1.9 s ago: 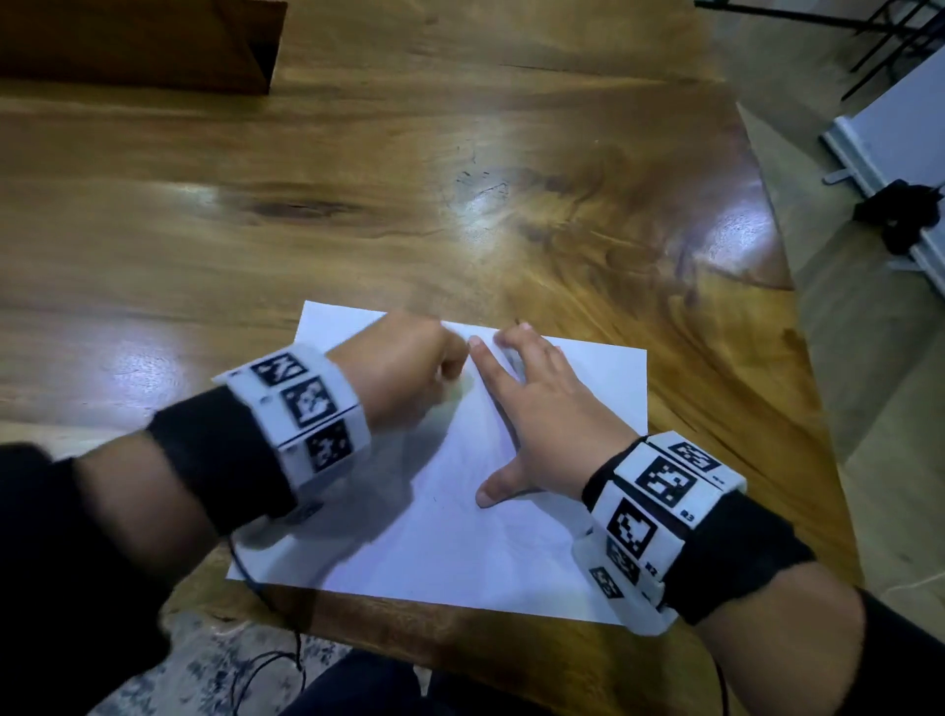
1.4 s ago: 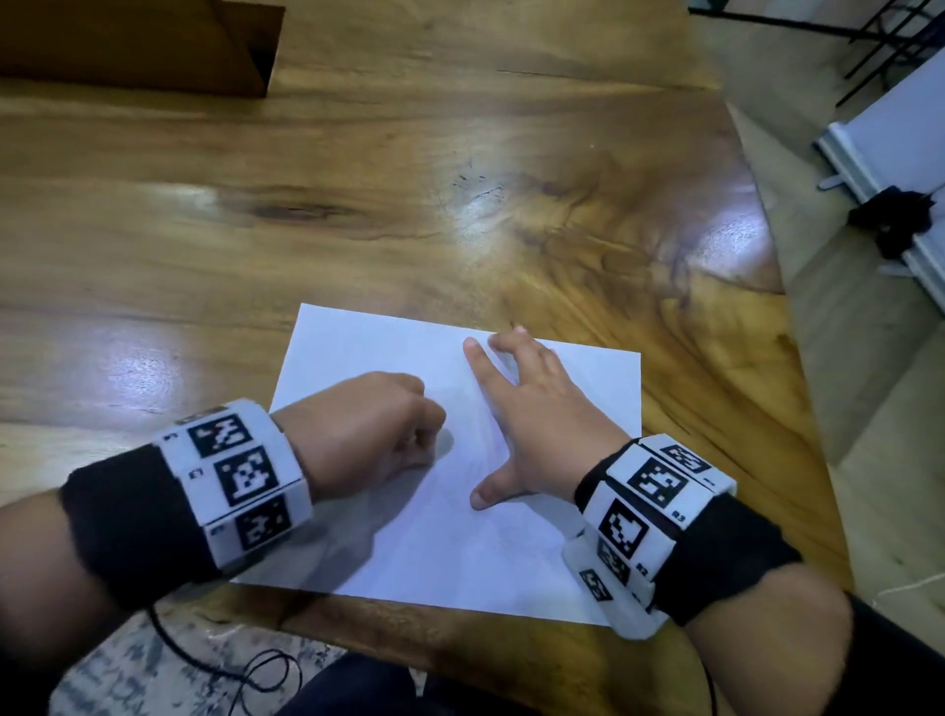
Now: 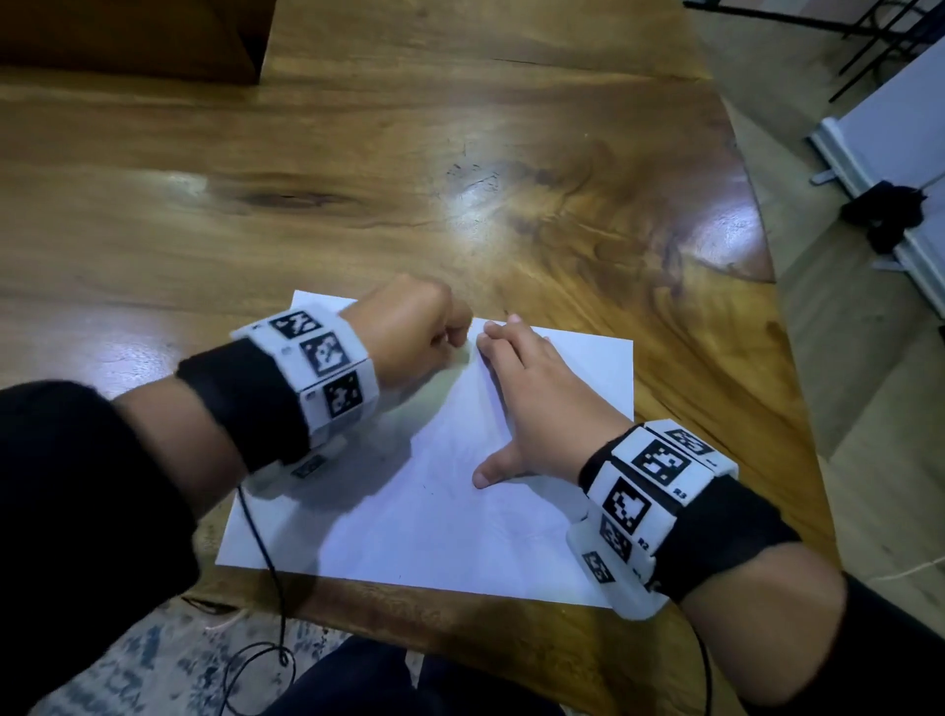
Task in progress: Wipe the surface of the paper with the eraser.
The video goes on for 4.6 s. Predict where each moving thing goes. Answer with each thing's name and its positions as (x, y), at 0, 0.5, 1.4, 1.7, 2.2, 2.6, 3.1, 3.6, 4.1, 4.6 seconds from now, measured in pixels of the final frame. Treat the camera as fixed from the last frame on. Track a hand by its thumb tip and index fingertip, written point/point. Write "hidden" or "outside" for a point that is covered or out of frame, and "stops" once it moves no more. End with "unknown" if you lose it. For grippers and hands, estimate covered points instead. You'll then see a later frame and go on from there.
small white eraser: (458, 356) (411, 482) (421, 406) (398, 512) (427, 461) (407, 432) (417, 469) (427, 508) (412, 427) (389, 514)
left hand: (453, 348)/(457, 344) (413, 470)/(405, 467) (417, 398)/(429, 395) (411, 508)/(384, 519) (429, 448)/(434, 449) (424, 438)/(429, 431) (454, 501)/(440, 507) (440, 494)/(442, 494) (416, 418)/(414, 418) (398, 513)/(383, 520)
right hand: (465, 483)/(474, 330) (462, 483)/(459, 324) (458, 487)/(459, 326) (457, 493)/(461, 326) (457, 493)/(461, 327) (454, 494)/(461, 328) (457, 507)/(463, 328) stops

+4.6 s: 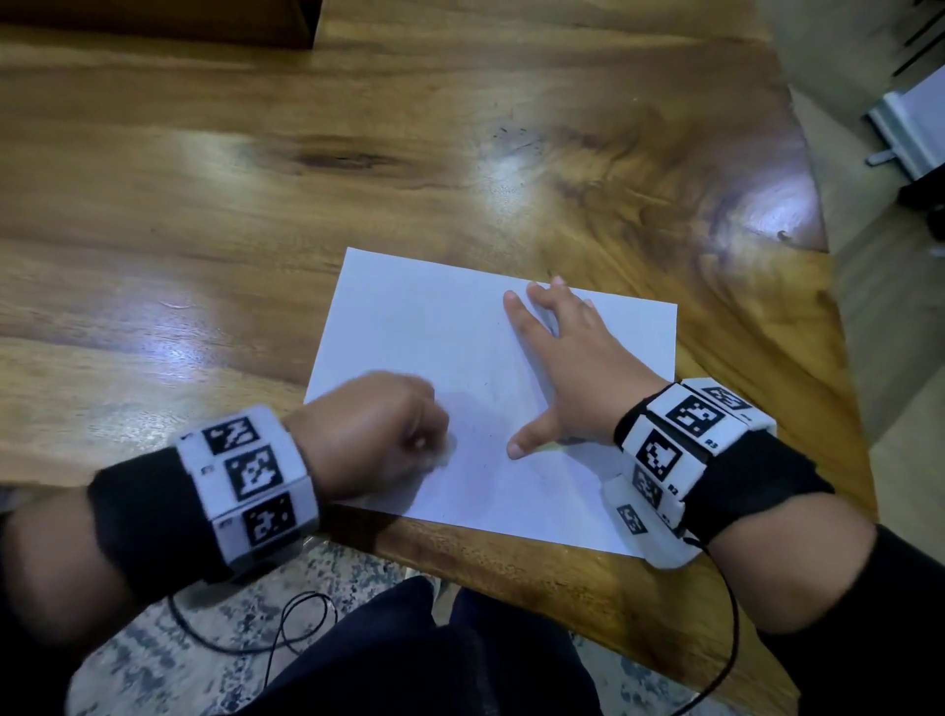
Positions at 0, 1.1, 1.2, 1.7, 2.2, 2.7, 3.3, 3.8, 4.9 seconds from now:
small white eraser: (436, 456) (486, 442) (484, 421) (476, 324) (507, 307) (515, 307) (497, 397) (504, 420) (496, 382)
left hand: (444, 456)/(430, 461) (494, 441)/(486, 446) (493, 490)/(479, 498) (481, 320)/(483, 306) (505, 308)/(511, 301) (510, 297)/(515, 293) (485, 394)/(476, 400) (509, 415)/(493, 415) (502, 370)/(496, 373)
right hand: (498, 453)/(509, 287) (496, 448)/(509, 286) (495, 450)/(508, 284) (516, 434)/(529, 278) stops

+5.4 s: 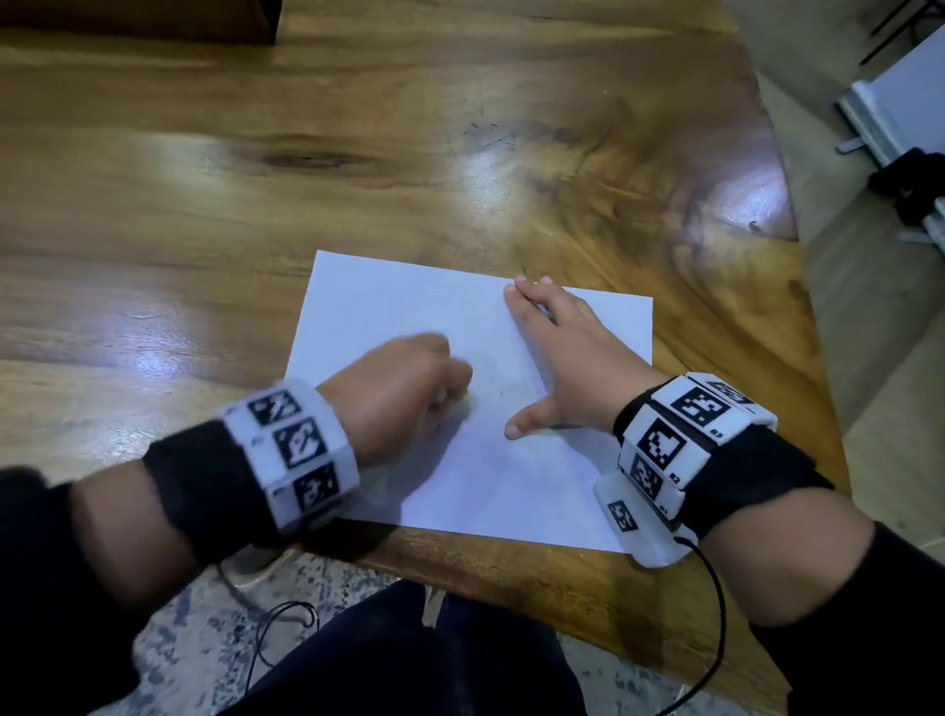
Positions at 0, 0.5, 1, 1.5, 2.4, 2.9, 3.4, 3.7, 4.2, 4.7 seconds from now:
small white eraser: (458, 407) (458, 402) (453, 470) (484, 499) (487, 492) (486, 469) (494, 293) (503, 358) (511, 377) (505, 427)
left hand: (464, 400)/(452, 409) (468, 391)/(454, 394) (454, 458)/(432, 464) (473, 521)/(467, 530) (480, 504)/(462, 515) (461, 483)/(461, 483) (496, 287)/(499, 274) (504, 352)/(505, 345) (509, 359)/(517, 354) (507, 419)/(501, 421)
right hand: (497, 435)/(507, 280) (497, 435)/(507, 280) (499, 433)/(507, 279) (498, 433)/(509, 279) (496, 433)/(507, 279) (499, 433)/(510, 278) (518, 429)/(531, 282) stops

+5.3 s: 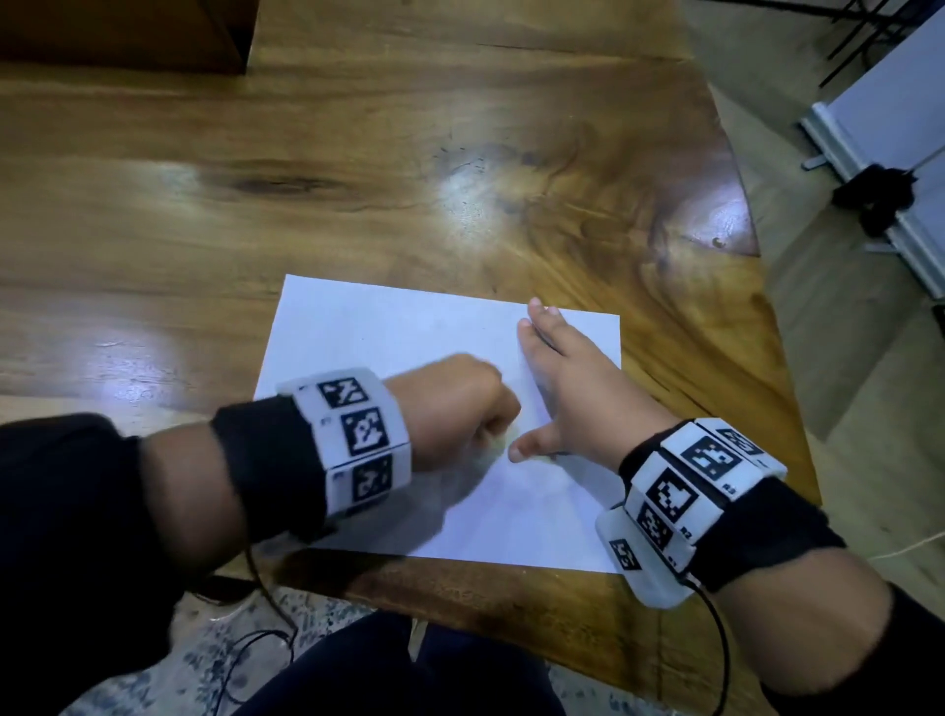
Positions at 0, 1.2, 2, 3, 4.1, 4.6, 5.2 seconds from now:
small white eraser: (495, 443) (476, 423) (465, 487) (445, 449) (421, 525) (453, 446) (485, 418)
left hand: (492, 424)/(488, 428) (487, 414)/(471, 417) (474, 484)/(435, 483) (436, 442)/(441, 446) (421, 537)/(388, 547) (458, 444)/(459, 445) (478, 398)/(481, 404)
right hand: (503, 457)/(519, 312) (500, 461)/(523, 315) (503, 481)/(519, 318) stops

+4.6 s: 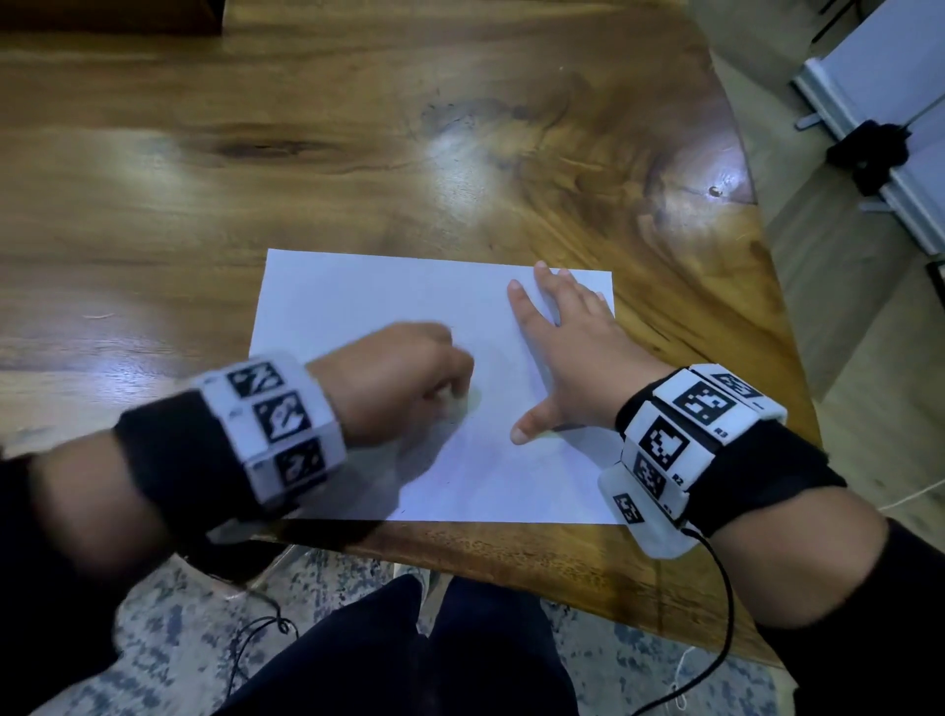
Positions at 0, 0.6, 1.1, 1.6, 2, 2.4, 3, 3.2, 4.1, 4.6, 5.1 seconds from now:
small white eraser: (456, 400) (487, 373) (485, 384) (480, 412) (469, 351) (411, 374) (422, 323) (459, 303) (457, 325) (462, 382) (457, 355)
white sheet of paper: (431, 387) (431, 387) (431, 387) (431, 387) (432, 387) (388, 404) (376, 387) stops
left hand: (461, 397)/(462, 399) (479, 353)/(482, 360) (478, 370)/(479, 374) (479, 400)/(476, 404) (474, 338)/(476, 324) (415, 374)/(426, 369) (445, 322)/(439, 305) (471, 291)/(469, 276) (460, 316)/(455, 313) (459, 376)/(453, 374) (460, 347)/(459, 340)
right hand: (505, 440)/(513, 277) (503, 439)/(512, 278) (504, 441)/(511, 279) (503, 439)/(512, 278) (502, 442)/(515, 277) (518, 431)/(542, 279) (484, 434)/(490, 281) (482, 439)/(492, 281) (482, 442)/(481, 285) (483, 439)/(493, 276) (483, 440)/(491, 276)

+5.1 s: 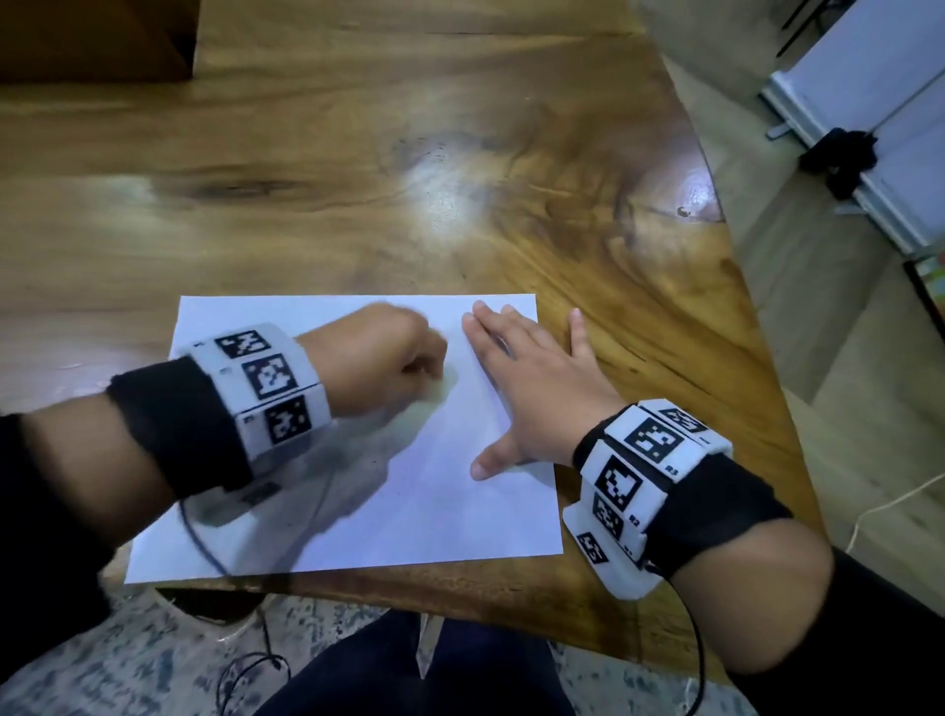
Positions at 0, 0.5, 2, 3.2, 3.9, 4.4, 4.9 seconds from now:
small white eraser: (434, 388) (455, 342) (452, 439) (441, 476) (485, 315) (486, 332) (479, 333)
left hand: (437, 380)/(436, 373) (459, 339)/(460, 330) (447, 436)/(436, 435) (431, 476)/(414, 473) (484, 308)/(486, 297) (489, 325)/(489, 317) (481, 323)/(477, 316)
right hand: (464, 472)/(465, 307) (464, 473)/(472, 301) (474, 491)/(479, 306) (473, 489)/(478, 306) (480, 491)/(507, 315) stops

